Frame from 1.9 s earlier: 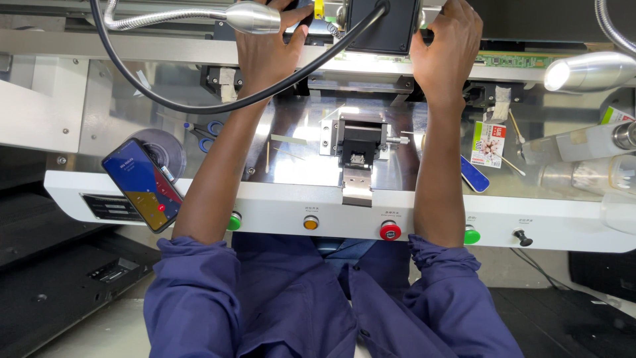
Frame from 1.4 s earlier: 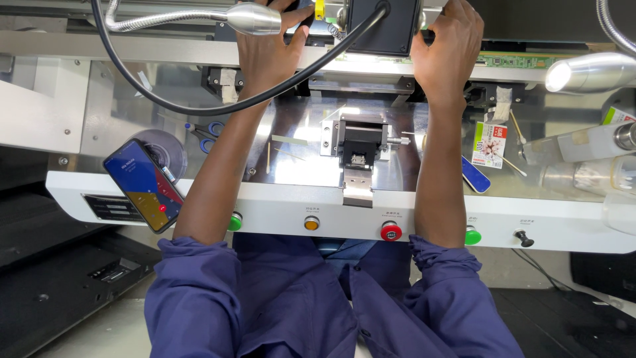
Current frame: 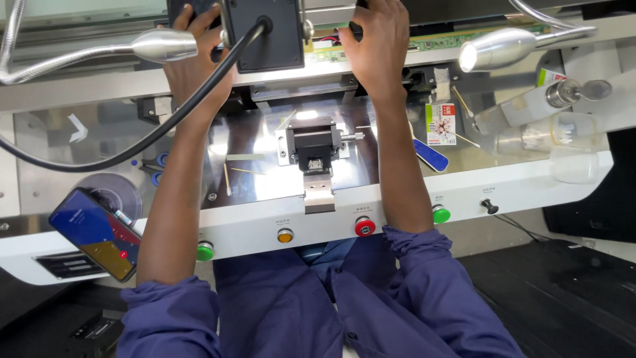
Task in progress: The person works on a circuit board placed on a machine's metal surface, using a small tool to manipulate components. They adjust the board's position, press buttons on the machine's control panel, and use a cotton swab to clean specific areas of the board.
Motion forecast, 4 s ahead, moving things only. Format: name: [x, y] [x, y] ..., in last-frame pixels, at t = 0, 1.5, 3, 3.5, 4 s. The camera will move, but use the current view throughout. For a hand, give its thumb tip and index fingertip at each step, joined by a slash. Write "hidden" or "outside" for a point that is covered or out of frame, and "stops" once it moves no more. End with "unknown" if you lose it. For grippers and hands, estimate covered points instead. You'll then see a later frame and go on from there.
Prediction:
right hand: [344, 23]/[342, 22] [362, 13]/outside [376, 11]/outside stops

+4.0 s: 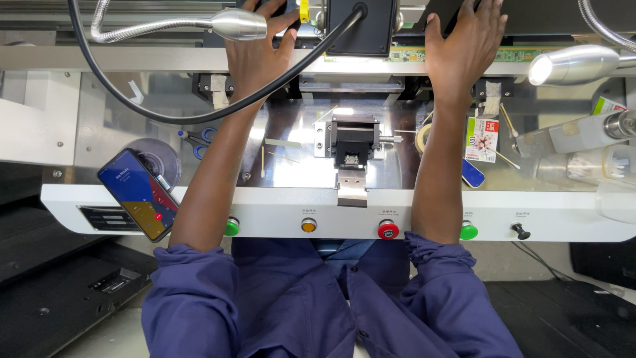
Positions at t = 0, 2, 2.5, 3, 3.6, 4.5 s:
smartphone: [138, 195] [138, 197] [117, 175] stops
long green circuit board: [501, 56] [501, 56] [501, 56] [501, 56] [501, 56] [478, 57]
left hand: [292, 30]/[299, 11] [181, 214]/[144, 212] [160, 203]/[120, 201] [182, 204]/[179, 197] [299, 120]/[304, 112] [316, 229]/[312, 223]

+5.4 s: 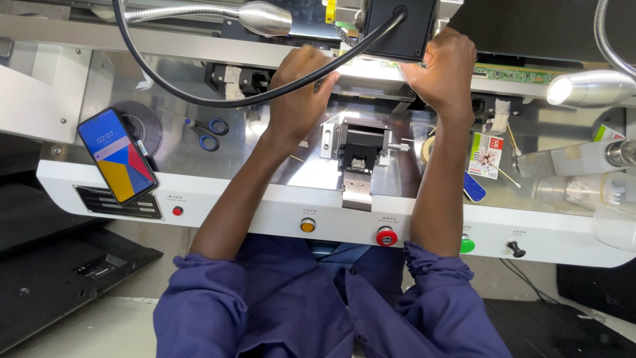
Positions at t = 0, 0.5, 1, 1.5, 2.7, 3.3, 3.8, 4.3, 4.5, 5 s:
long green circuit board: [487, 72] [495, 70] [502, 70] [490, 71] [482, 71] [480, 71] [478, 71] [479, 71] [480, 70] [473, 66]
left hand: [336, 72]/[330, 74] [343, 50]/[337, 57] [337, 51]/[337, 30] [330, 58]/[332, 66] [343, 56]/[349, 52] [344, 56]/[348, 53] [340, 57]/[347, 53] [343, 56]/[347, 51] [339, 54]/[347, 50] [344, 50]/[344, 39]
right hand: [413, 67]/[442, 67] [410, 55]/[406, 58] [406, 54]/[400, 59] [412, 57]/[417, 68] [406, 66]/[435, 72] [391, 63]/[429, 68] [384, 62]/[414, 76] [384, 61]/[413, 74] [383, 60]/[383, 61] [376, 59]/[374, 52]

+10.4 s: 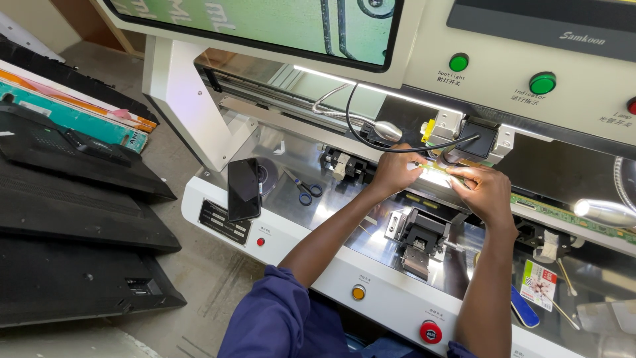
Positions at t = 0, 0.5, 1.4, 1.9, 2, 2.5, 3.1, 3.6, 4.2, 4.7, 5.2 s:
long green circuit board: [524, 201] [528, 203] [536, 206] [535, 205] [535, 206] [535, 206] [527, 204] [528, 204] [544, 213] [539, 213] [544, 215]
right hand: [450, 179]/[449, 173] [459, 181]/[456, 173] [465, 189]/[479, 196] [469, 190]/[492, 194] [469, 190]/[492, 194] [469, 190]/[493, 194] [462, 187]/[463, 178] [463, 188]/[464, 180] [467, 190]/[472, 190] [440, 173]/[469, 180] [457, 166]/[478, 183]

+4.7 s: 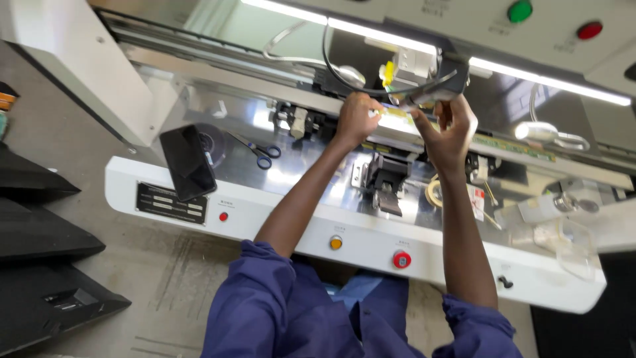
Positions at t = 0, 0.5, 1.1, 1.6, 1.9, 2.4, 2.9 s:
right hand: [410, 110]/[432, 115] [421, 102]/[439, 116] [424, 104]/[442, 118] [422, 104]/[438, 118] [421, 103]/[437, 119] [421, 111]/[435, 115] [425, 140]/[423, 131]

